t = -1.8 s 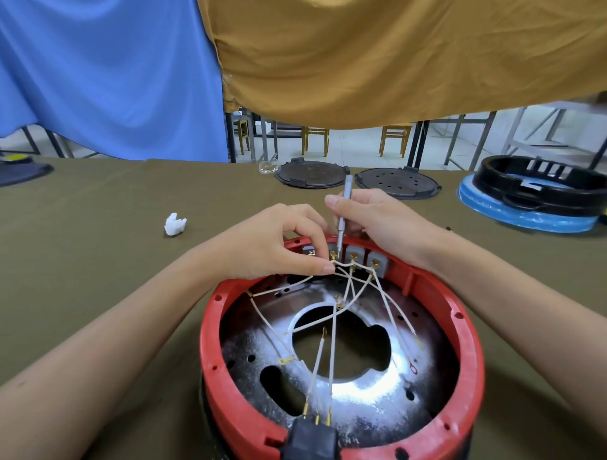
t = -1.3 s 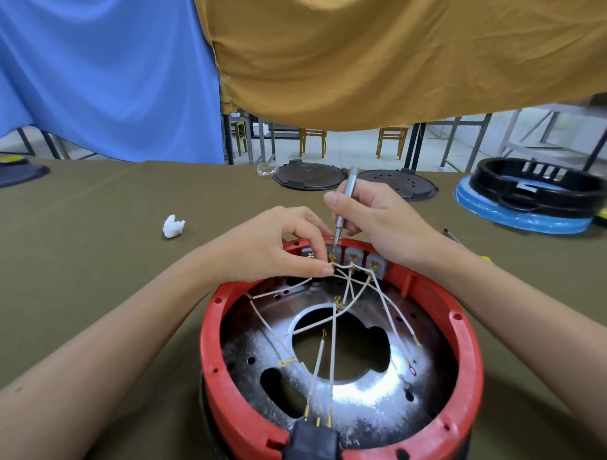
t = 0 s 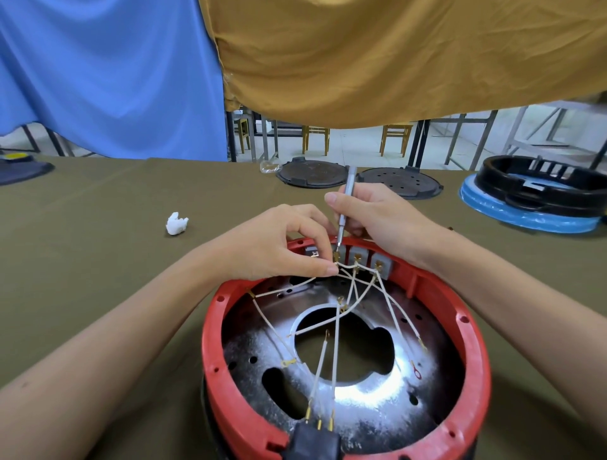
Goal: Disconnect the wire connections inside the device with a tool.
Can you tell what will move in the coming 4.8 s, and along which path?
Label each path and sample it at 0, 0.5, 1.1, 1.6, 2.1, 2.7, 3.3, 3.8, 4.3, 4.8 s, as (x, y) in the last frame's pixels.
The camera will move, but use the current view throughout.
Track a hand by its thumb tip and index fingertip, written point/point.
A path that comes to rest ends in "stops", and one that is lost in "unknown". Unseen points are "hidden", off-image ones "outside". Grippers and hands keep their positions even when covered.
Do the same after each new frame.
right hand: (325, 194)/(337, 215) (326, 195)/(335, 217) (325, 193)/(338, 216) (323, 199)/(333, 227) (328, 192)/(334, 216) (330, 190)/(337, 218) (327, 195)/(335, 218) (328, 191)/(335, 219) (327, 192)/(334, 216) (325, 195)/(335, 223)

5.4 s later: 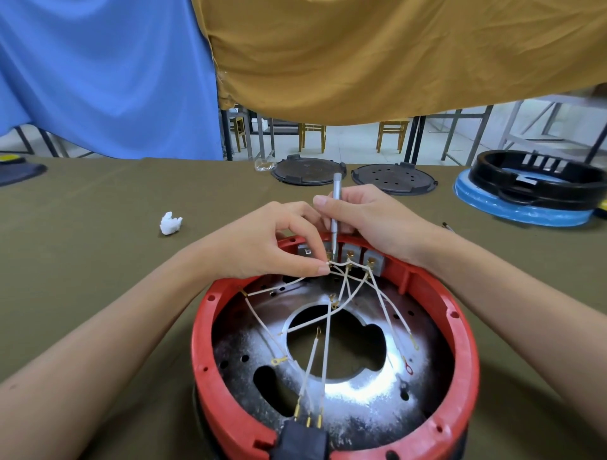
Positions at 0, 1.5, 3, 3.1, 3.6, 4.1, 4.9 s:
slim gray metal precision screwdriver: (336, 214) (347, 205) (333, 210) (334, 211) (330, 214) (323, 203) (315, 225)
round red appliance base with white wires: (335, 353) (317, 361) (321, 351) stops
left hand: (330, 268)/(331, 266) (319, 269)/(315, 240) (318, 267)/(311, 265) (319, 267)/(312, 265) (319, 267)/(312, 265) (317, 269)/(309, 268) (318, 266)/(312, 262)
right hand: (314, 196)/(324, 228) (331, 198)/(333, 211) (316, 199)/(325, 216) (315, 200)/(325, 216) (309, 206)/(320, 222) (302, 191)/(317, 211) (291, 225)/(312, 238)

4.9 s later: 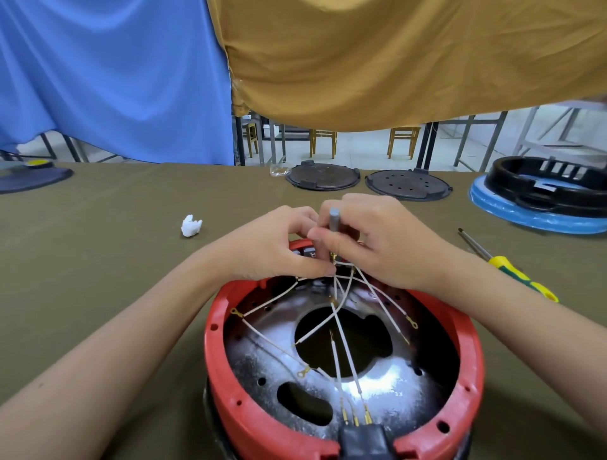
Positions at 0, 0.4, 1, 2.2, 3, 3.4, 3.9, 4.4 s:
slim gray metal precision screwdriver: (335, 228) (344, 210) (350, 210) (346, 210) (346, 220) (348, 209) stops
right hand: (312, 227)/(332, 241) (324, 201)/(337, 219) (335, 195)/(344, 214) (329, 197)/(337, 218) (326, 204)/(340, 226) (329, 198)/(340, 217) (327, 194)/(339, 212) (332, 193)/(342, 214)

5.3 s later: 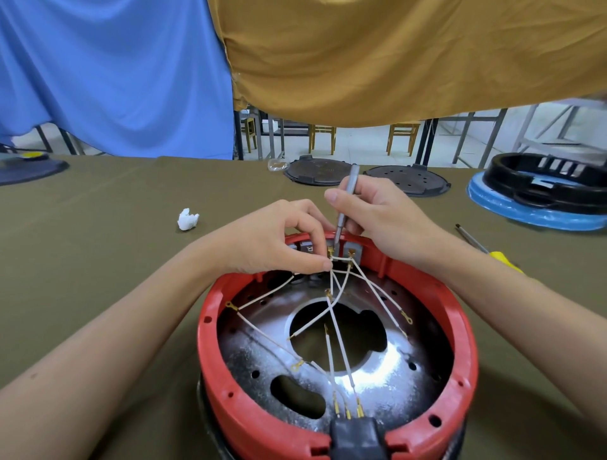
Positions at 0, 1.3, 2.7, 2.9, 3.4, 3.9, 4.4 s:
right hand: (327, 190)/(336, 209) (327, 190)/(335, 211) (326, 187)/(332, 221) (326, 186)/(332, 218) stops

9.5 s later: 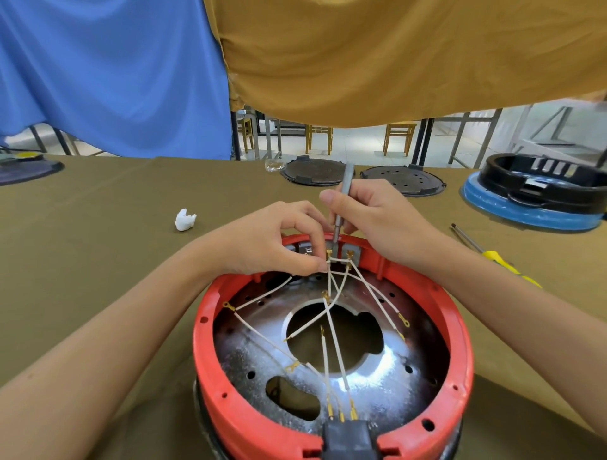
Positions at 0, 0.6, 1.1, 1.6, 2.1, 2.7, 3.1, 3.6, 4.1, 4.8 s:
slim gray metal precision screwdriver: (342, 204) (339, 202) (356, 190) (364, 214) (354, 207) stops
round red appliance base with white wires: (333, 345) (333, 346) (329, 345) (318, 342) stops
right hand: (322, 188)/(331, 217) (319, 186)/(330, 223) (343, 171)/(340, 203) (347, 203)/(348, 222) (335, 198)/(341, 219) (345, 190)/(350, 216) (341, 194)/(345, 217) (340, 190)/(342, 212) stops

